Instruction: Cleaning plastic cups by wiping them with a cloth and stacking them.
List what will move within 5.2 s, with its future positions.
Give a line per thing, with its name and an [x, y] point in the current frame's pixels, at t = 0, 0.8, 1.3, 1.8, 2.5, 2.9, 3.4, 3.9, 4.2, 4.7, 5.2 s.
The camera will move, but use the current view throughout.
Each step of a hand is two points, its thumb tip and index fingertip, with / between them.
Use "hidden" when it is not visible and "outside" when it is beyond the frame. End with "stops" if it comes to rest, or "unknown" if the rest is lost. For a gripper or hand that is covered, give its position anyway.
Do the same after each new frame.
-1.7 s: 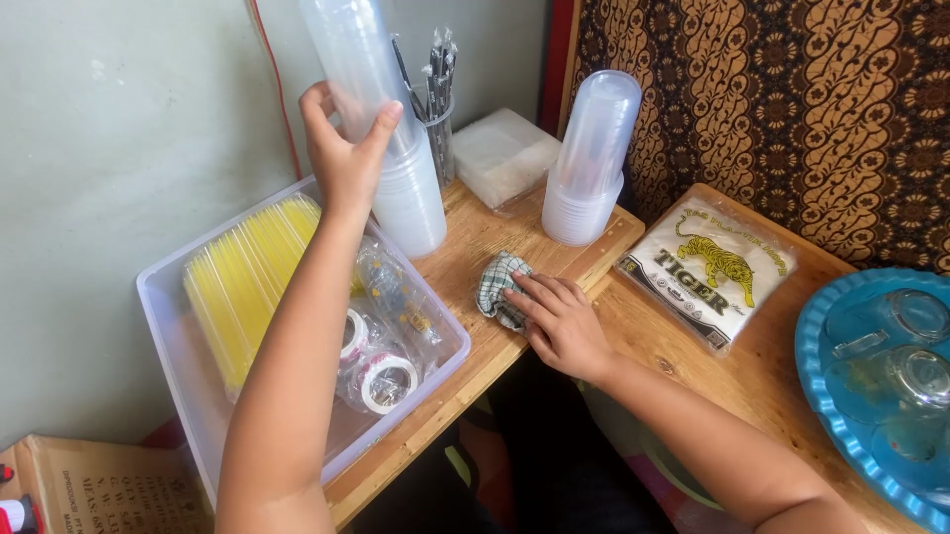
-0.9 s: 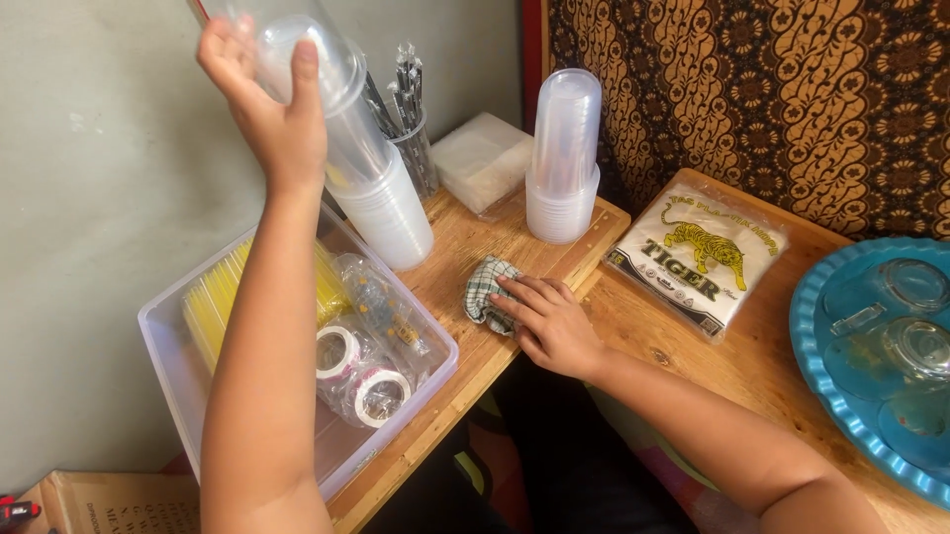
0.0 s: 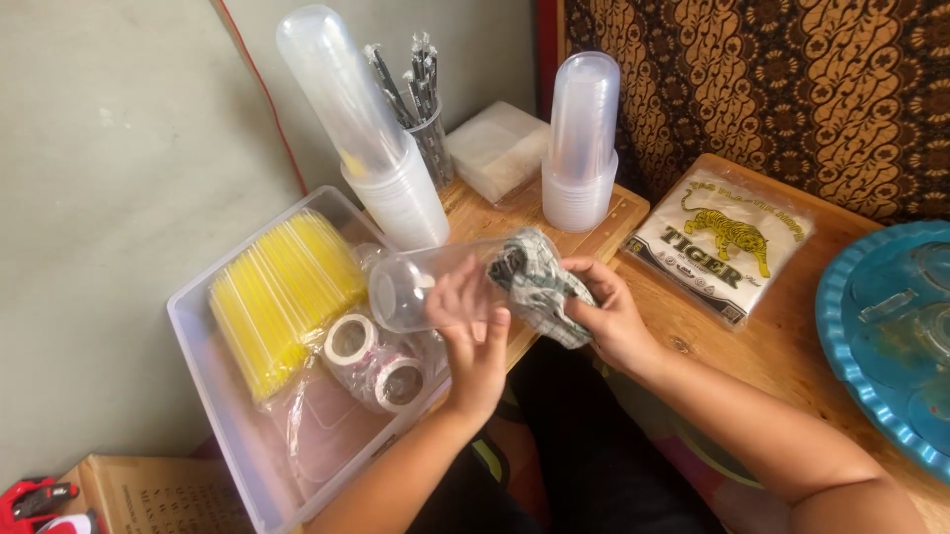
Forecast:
checkered cloth: [540, 285] [512, 295] [517, 295] [514, 297] [512, 296] [516, 299] [514, 292] [514, 286] [519, 286] [504, 292] [515, 298]
clear plastic cup: [442, 288] [525, 280] [513, 286] [508, 285] [505, 284] [512, 287] [511, 285] [537, 297] [538, 300] [520, 293] [511, 291]
left hand: [507, 309]/[448, 270] [510, 308]/[502, 289] [513, 284]/[491, 269] [508, 290]/[493, 270] [506, 292]/[494, 272] [508, 294]/[489, 277] [504, 296]/[485, 270] [567, 327]/[516, 277] [541, 317]/[504, 277] [554, 329]/[494, 266] [527, 318]/[486, 267]
right hand: [553, 307]/[555, 261] [534, 363]/[511, 274] [527, 353]/[518, 265] [529, 356]/[514, 275] [526, 359]/[513, 276] [529, 346]/[526, 262] [536, 345]/[518, 267] [516, 335]/[520, 270] [530, 336]/[526, 260] [534, 316]/[515, 285] [532, 369]/[520, 272]

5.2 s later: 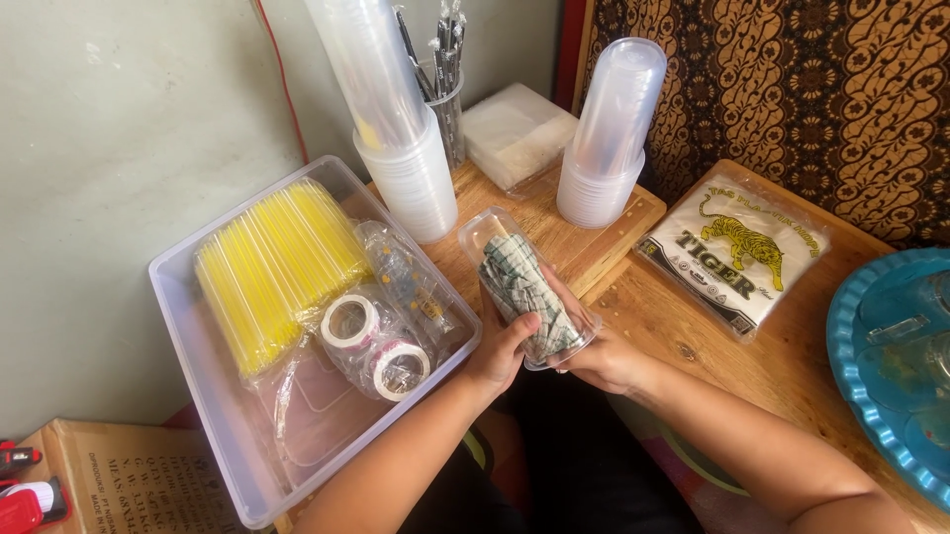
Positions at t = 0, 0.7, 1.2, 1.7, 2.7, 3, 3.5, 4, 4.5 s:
checkered cloth: [528, 295] [532, 288] [530, 297] [526, 299] [561, 335] [613, 364] [558, 285] [614, 265] [585, 277]
clear plastic cup: [525, 288] [534, 273] [532, 264] [534, 274] [519, 279] [518, 269] [543, 295] [566, 314] [562, 315]
left hand: [543, 318]/[499, 260] [550, 298]/[512, 257] [529, 286]/[506, 255] [568, 309]/[515, 256] [534, 289]/[493, 253] [523, 289]/[510, 259] [558, 322]/[532, 255] [584, 367]/[556, 268] [598, 359]/[547, 269]
right hand: [543, 371]/[535, 268] [532, 374]/[539, 276] [519, 366]/[532, 272] [530, 351]/[526, 272] [557, 364]/[539, 305] [642, 390]/[575, 337] [554, 326]/[540, 267] [607, 262]/[613, 213] [562, 308]/[588, 236]

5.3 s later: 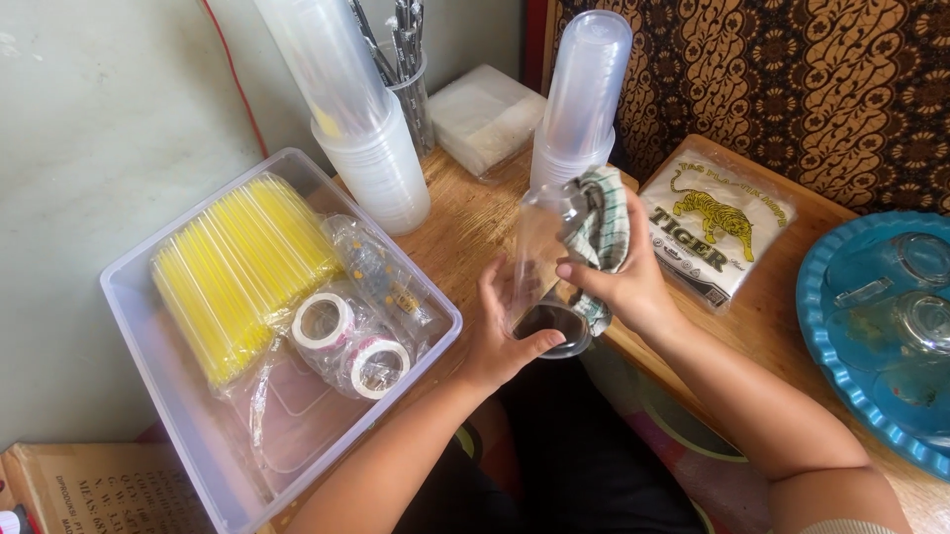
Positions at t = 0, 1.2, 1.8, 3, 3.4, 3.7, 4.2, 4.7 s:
checkered cloth: [600, 237] [629, 269] [625, 282] [598, 255] [567, 267] [593, 247] [547, 281] [592, 263]
clear plastic cup: [551, 271] [564, 293] [564, 302] [527, 274] [523, 283] [559, 330] [514, 288] [555, 317]
left hand: [562, 340]/[500, 257] [539, 320]/[528, 269] [540, 327]/[530, 267] [564, 318]/[499, 253] [562, 318]/[511, 260] [556, 356]/[574, 302] [519, 293]/[513, 259] [571, 357]/[541, 274]
right hand: [566, 269]/[610, 181] [617, 276]/[595, 230] [618, 286]/[587, 242] [590, 242]/[575, 211] [561, 262]/[551, 227] [598, 241]/[586, 206] [545, 310]/[533, 263] [586, 265]/[584, 221]

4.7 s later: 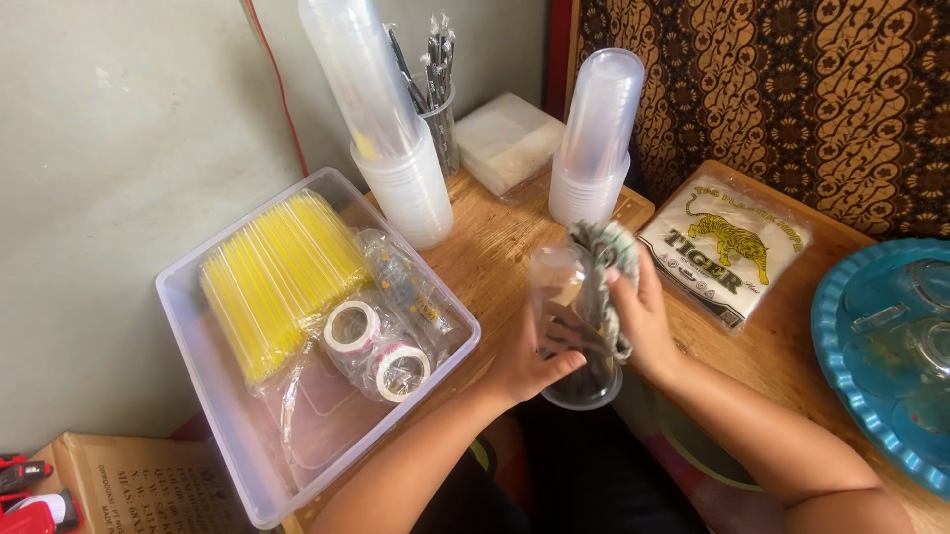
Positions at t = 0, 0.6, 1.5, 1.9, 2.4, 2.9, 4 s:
checkered cloth: [607, 276] [617, 249] [607, 255] [601, 260] [546, 295] [508, 312] [484, 298]
clear plastic cup: [572, 326] [521, 231] [529, 198] [523, 191] stops
clear plastic cup: [358, 70] [358, 70] [358, 70] [358, 70] [358, 70] [363, 71] [382, 80]
left hand: [586, 364]/[559, 286] [561, 241]/[488, 228] [559, 217]/[496, 198] [591, 238]/[493, 227] [402, 130]/[314, 109] [425, 150]/[357, 111] [433, 152]/[373, 129]
right hand: [601, 277]/[601, 236] [612, 236]/[612, 220] [596, 247]/[600, 227] [592, 250]/[599, 227] [540, 316]/[536, 281] [486, 307]/[475, 254] [399, 193]/[444, 131]

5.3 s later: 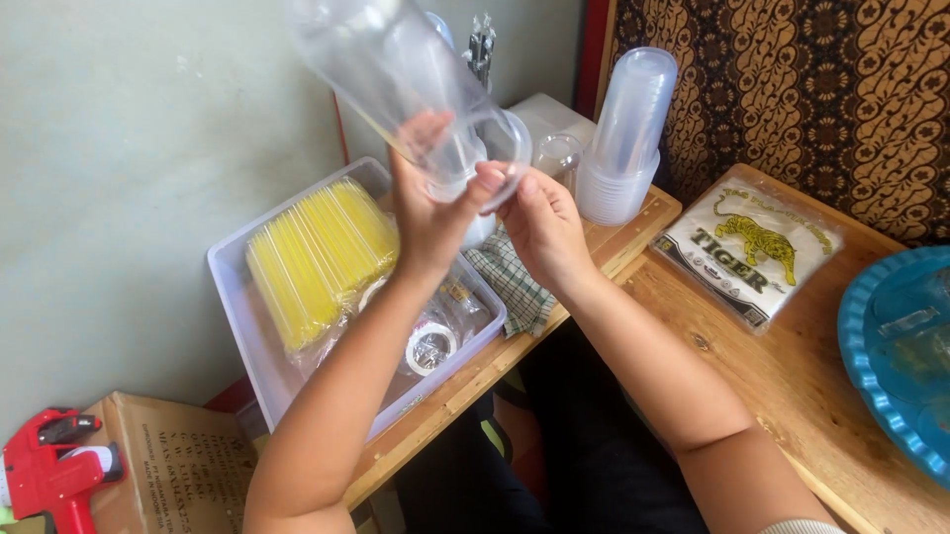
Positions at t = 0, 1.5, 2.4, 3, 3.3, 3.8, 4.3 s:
checkered cloth: [512, 285] [588, 274] [575, 262] [544, 289] [546, 267] [577, 265] [521, 285]
clear plastic cup: [407, 86] [510, 250] [470, 261] [542, 274] [551, 258] [581, 256] [567, 313]
left hand: [500, 169]/[431, 115] [576, 288]/[521, 230] [524, 297]/[505, 242] [589, 319]/[560, 265] [606, 320]/[557, 255] [576, 306]/[547, 254] [554, 300]/[495, 252]
right hand: [524, 182]/[488, 167] [615, 305]/[613, 260] [567, 311]/[581, 270] [576, 356]/[549, 304] [567, 320]/[572, 281] [579, 310]/[567, 266] [547, 344]/[523, 260]

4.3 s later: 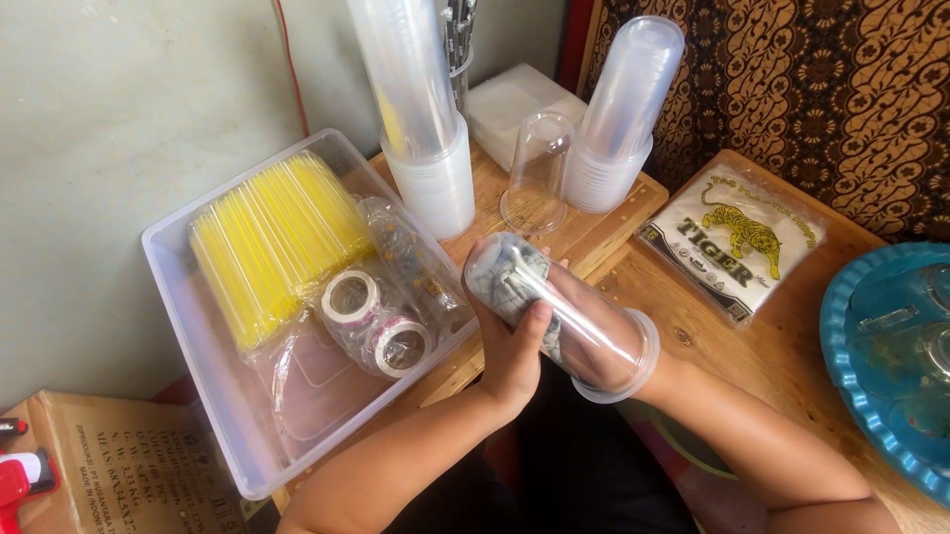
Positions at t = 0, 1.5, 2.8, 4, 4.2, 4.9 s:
checkered cloth: [514, 289] [514, 273] [536, 294] [556, 291] [541, 290] [561, 311]
clear plastic cup: [560, 316] [546, 286] [548, 254] [562, 264] [552, 270] [543, 284]
left hand: [547, 303]/[479, 245] [545, 266]/[494, 217] [563, 296]/[492, 227] [581, 330]/[519, 228] [590, 319]/[510, 225] [584, 345]/[493, 244]
right hand: [540, 353]/[514, 257] [544, 324]/[540, 231] [520, 378]/[521, 281] [592, 408]/[563, 273] [553, 406]/[532, 274] [632, 310]/[538, 260]

